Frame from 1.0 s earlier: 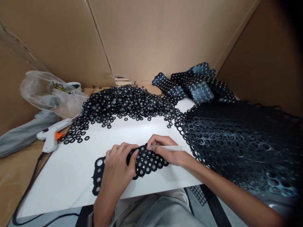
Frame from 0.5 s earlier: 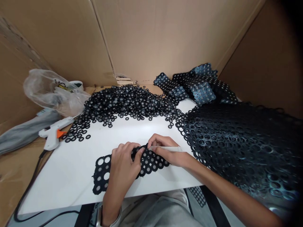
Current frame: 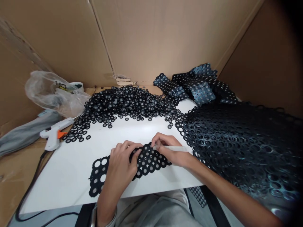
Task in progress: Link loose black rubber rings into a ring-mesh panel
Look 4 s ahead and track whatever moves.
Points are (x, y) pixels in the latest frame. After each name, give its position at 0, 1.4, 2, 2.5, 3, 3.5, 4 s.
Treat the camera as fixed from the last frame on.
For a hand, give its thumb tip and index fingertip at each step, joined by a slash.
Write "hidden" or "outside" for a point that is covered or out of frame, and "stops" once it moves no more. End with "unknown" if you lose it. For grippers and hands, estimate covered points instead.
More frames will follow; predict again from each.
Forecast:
black rubber ring-mesh strip: (135, 162) (126, 171) (128, 172) (125, 175) (121, 175) (126, 172) (127, 172)
white pen-shaped tool: (170, 148) (172, 150) (176, 152) (179, 161) (186, 163) (191, 163) (195, 163)
left hand: (138, 149)/(142, 149) (142, 147)/(143, 149) (141, 150)/(143, 153) (148, 154)/(149, 157) (149, 155)/(153, 156) (155, 154)/(157, 155) (157, 155)/(159, 157)
right hand: (159, 148)/(153, 147) (157, 150)/(152, 152) (160, 153)/(153, 154) (161, 158)/(157, 155) (166, 157)/(161, 153) (171, 158)/(166, 155) (173, 158)/(169, 154)

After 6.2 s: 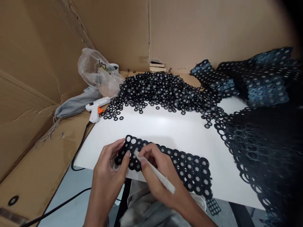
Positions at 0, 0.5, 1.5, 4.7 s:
white pen-shaped tool: (154, 171) (146, 163) (154, 168) (178, 163)
left hand: (128, 152)/(124, 141) (124, 147)/(120, 139) (122, 146)/(121, 141) (143, 150)/(133, 149)
right hand: (143, 162)/(140, 160) (138, 159)/(139, 155) (144, 158)/(141, 157) (177, 149)/(162, 161)

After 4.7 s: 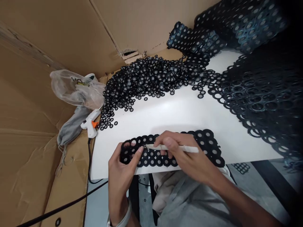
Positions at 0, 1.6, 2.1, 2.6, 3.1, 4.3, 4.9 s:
black rubber ring-mesh strip: (166, 151) (168, 149) (168, 148) (161, 147) (162, 148) (159, 151) (156, 150)
white pen-shaped tool: (171, 148) hidden hidden (233, 151) (178, 150) (165, 151) (187, 151)
left hand: (141, 147)/(134, 148) (137, 147)/(131, 148) (138, 146)/(130, 146) (132, 143)/(126, 142) (143, 142)/(128, 142) (137, 147)/(128, 147) (135, 144)/(125, 145)

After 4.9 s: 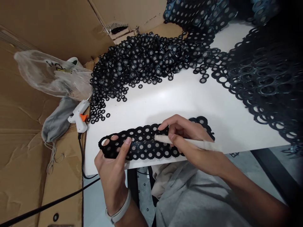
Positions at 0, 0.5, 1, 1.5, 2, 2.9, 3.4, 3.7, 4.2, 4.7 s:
black rubber ring-mesh strip: (152, 143) (152, 145) (151, 141) (145, 143) (145, 145) (136, 147) (136, 153) (141, 143) (150, 140) (148, 139)
white pen-shaped tool: (187, 143) (176, 144) (194, 143) (203, 139) (196, 141) (192, 139) (188, 142) (191, 141) (192, 143) (209, 142)
left hand: (129, 138)/(117, 139) (128, 139)/(119, 141) (127, 138)/(114, 137) (123, 141)/(109, 144) (121, 142)/(110, 145) (111, 146)/(104, 149) (110, 158)/(97, 162) unknown
right hand: (170, 136)/(159, 132) (162, 139)/(153, 134) (175, 134)/(165, 130) (182, 130)/(172, 128) (178, 132)/(170, 131) (176, 136)/(167, 131) (174, 138)/(161, 131) (173, 134)/(164, 130) (174, 139)/(168, 140) (191, 136)/(186, 137)

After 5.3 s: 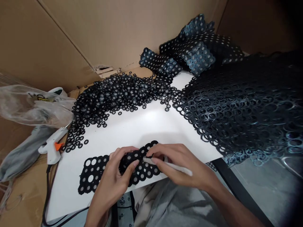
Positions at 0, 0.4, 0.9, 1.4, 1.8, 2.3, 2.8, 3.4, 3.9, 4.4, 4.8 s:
black rubber ring-mesh strip: (125, 165) (129, 164) (127, 165) (124, 170) (124, 170) (123, 168) (120, 172) (119, 169) (119, 171) (116, 173) (117, 174)
white pen-shaped tool: (168, 165) (176, 160) (174, 163) (172, 162) (171, 162) (171, 161) (168, 166) (178, 161) (178, 163) (177, 164) (189, 163)
left hand: (136, 158)/(136, 151) (143, 156)/(141, 151) (144, 154)/(140, 153) (142, 155)/(140, 148) (142, 156)/(140, 149) (141, 156)/(139, 150) (142, 157)/(140, 151) (141, 155)/(140, 150) (146, 156)/(140, 150) (145, 157)/(143, 150) (156, 158)/(154, 150)
right hand: (155, 161)/(148, 160) (163, 156)/(156, 153) (160, 160)/(152, 158) (158, 162)/(154, 157) (161, 163)/(153, 156) (162, 163)/(154, 159) (157, 165)/(149, 163) (165, 159)/(156, 144) (165, 159)/(157, 145) (163, 162)/(152, 149) (176, 160)/(165, 146)

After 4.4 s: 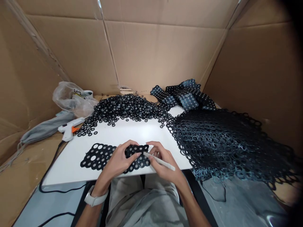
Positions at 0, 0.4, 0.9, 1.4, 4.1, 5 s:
black rubber ring-mesh strip: (116, 157) (116, 158) (119, 157) (119, 158) (146, 154) (146, 152)
white pen-shaped tool: (160, 161) (168, 162) (175, 165) (175, 165) (195, 163) (138, 157)
left hand: (139, 152)/(139, 148) (146, 155)/(146, 149) (150, 156)/(149, 153) (150, 156)/(151, 152) (124, 163)/(118, 153) (117, 156)/(111, 158)
right hand: (150, 158)/(146, 145) (160, 159)/(155, 147) (165, 162)/(160, 151) (164, 162)/(160, 150) (170, 149)/(178, 163) (128, 151)/(123, 155)

